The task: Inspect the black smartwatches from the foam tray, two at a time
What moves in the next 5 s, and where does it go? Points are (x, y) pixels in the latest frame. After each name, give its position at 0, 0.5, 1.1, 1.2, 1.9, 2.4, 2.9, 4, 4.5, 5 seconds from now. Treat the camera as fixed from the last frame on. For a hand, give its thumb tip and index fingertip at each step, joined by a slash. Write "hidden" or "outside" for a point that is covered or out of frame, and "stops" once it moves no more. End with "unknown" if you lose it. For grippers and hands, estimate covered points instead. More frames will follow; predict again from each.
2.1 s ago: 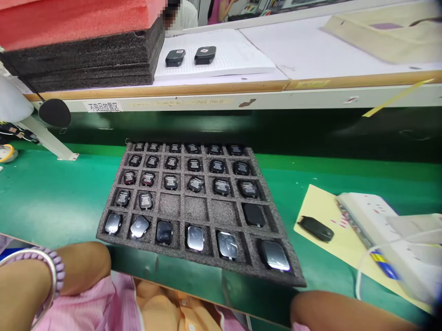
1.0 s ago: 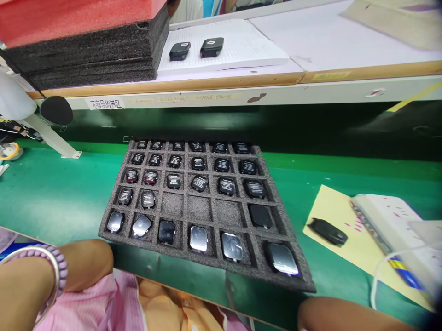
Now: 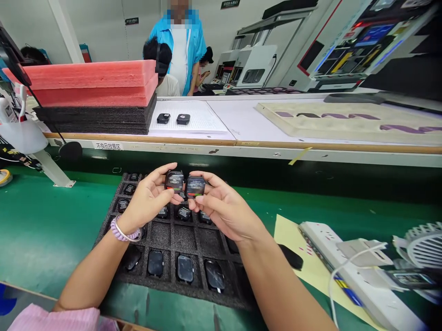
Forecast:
black square smartwatch: (175, 181) (178, 186) (175, 182) (173, 181) (180, 112) (174, 113) (182, 163) hidden hidden (128, 197)
black square smartwatch: (195, 186) (198, 188) (192, 185) (196, 187) (214, 110) (225, 112) (214, 163) hidden hidden (213, 211)
left hand: (178, 191)/(177, 165) (179, 190)/(182, 171) (174, 186)/(177, 169) (173, 182)/(174, 161) (189, 134)/(186, 92) (189, 131)/(179, 93) (190, 177)/(186, 147) unknown
right hand: (193, 196)/(190, 175) (192, 193)/(191, 178) (196, 183)/(189, 175) (201, 176)/(191, 171) (212, 130)/(211, 92) (219, 132)/(220, 94) (217, 169)/(209, 146) unknown

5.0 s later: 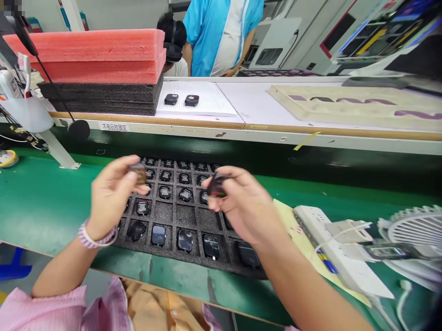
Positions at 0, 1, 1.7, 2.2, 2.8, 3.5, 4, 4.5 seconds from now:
black square smartwatch: (137, 174) (166, 212) stops
black square smartwatch: (218, 186) (185, 214) stops
black square smartwatch: (115, 228) (115, 228) (117, 217) (160, 155) (162, 160) stops
black square smartwatch: (232, 221) (232, 221) (230, 215) (180, 159) (186, 165) stops
left hand: (148, 181)/(146, 169) (129, 214)/(124, 211) (121, 222)/(120, 207) (168, 162)/(167, 143) (168, 166)/(166, 148) stops
right hand: (224, 184)/(220, 176) (211, 215)/(209, 205) (221, 213)/(221, 212) (184, 160)/(177, 151) (192, 164)/(184, 150) (192, 166)/(184, 155) stops

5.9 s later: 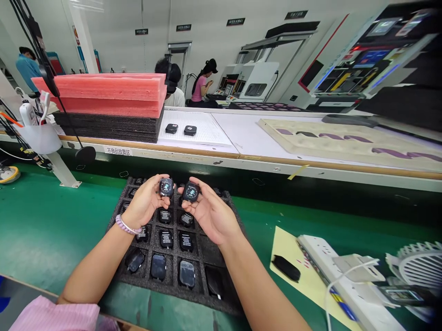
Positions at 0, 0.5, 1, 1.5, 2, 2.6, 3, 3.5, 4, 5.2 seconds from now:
black square smartwatch: (166, 187) (172, 188) (162, 187) (162, 186) (162, 187) (160, 190) (161, 192) (157, 208) (334, 238) (206, 199)
black square smartwatch: (191, 191) (192, 193) (184, 195) (189, 194) (187, 195) (186, 198) (214, 163) (211, 243) hidden hidden
left hand: (159, 175)/(170, 177) (173, 192)/(173, 176) (171, 191)/(171, 174) (170, 191)/(168, 173) (170, 193)/(169, 174) (169, 195)/(168, 174) (171, 198)/(171, 178) (173, 217)/(169, 184) (393, 266)/(340, 199) (226, 208)/(226, 187)
right hand: (201, 184)/(190, 179) (190, 198)/(190, 181) (190, 200)/(185, 183) (196, 197)/(189, 180) (195, 199)/(187, 181) (193, 198)/(185, 182) (220, 159)/(220, 144) (231, 252)/(207, 214) unknown

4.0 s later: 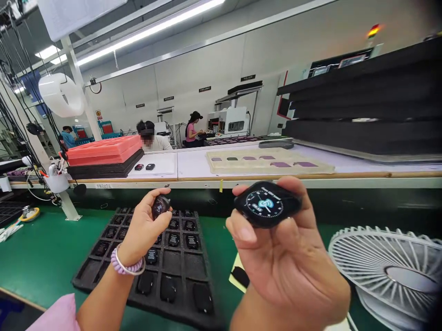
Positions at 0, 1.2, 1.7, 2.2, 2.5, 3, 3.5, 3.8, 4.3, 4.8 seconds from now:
black square smartwatch: (161, 207) (144, 207) (122, 206) (127, 206) stops
black square smartwatch: (267, 203) hidden (144, 200) (134, 202) stops
left hand: (174, 213)/(169, 192) (150, 210)/(154, 199) (128, 210)/(128, 197) (130, 209)/(132, 197) (129, 208)/(130, 196) stops

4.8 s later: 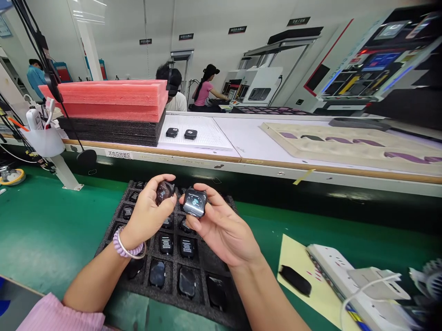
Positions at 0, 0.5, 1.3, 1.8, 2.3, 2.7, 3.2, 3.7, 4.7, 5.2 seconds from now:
black square smartwatch: (165, 191) (165, 189) (166, 189) (176, 193) (179, 196) (179, 196) (179, 195) (182, 198) (179, 196) (176, 192)
black square smartwatch: (195, 202) (188, 200) (197, 193) (201, 195) stops
left hand: (177, 196)/(173, 178) (176, 189)/(169, 174) (164, 181)/(169, 171) (177, 194)/(179, 181) (181, 198)/(181, 185) (181, 199)/(182, 186) (182, 202)/(182, 184) (180, 192)/(183, 185) (181, 197)/(181, 183) (181, 193)/(178, 180)
right hand: (204, 203)/(195, 187) (195, 200)/(187, 182) (208, 195)/(199, 177) (202, 196)/(198, 181) (200, 196)/(197, 184) (199, 202)/(197, 184) (198, 203)/(196, 183) (204, 192)/(198, 185) (201, 199)/(195, 183) (195, 202)/(196, 184)

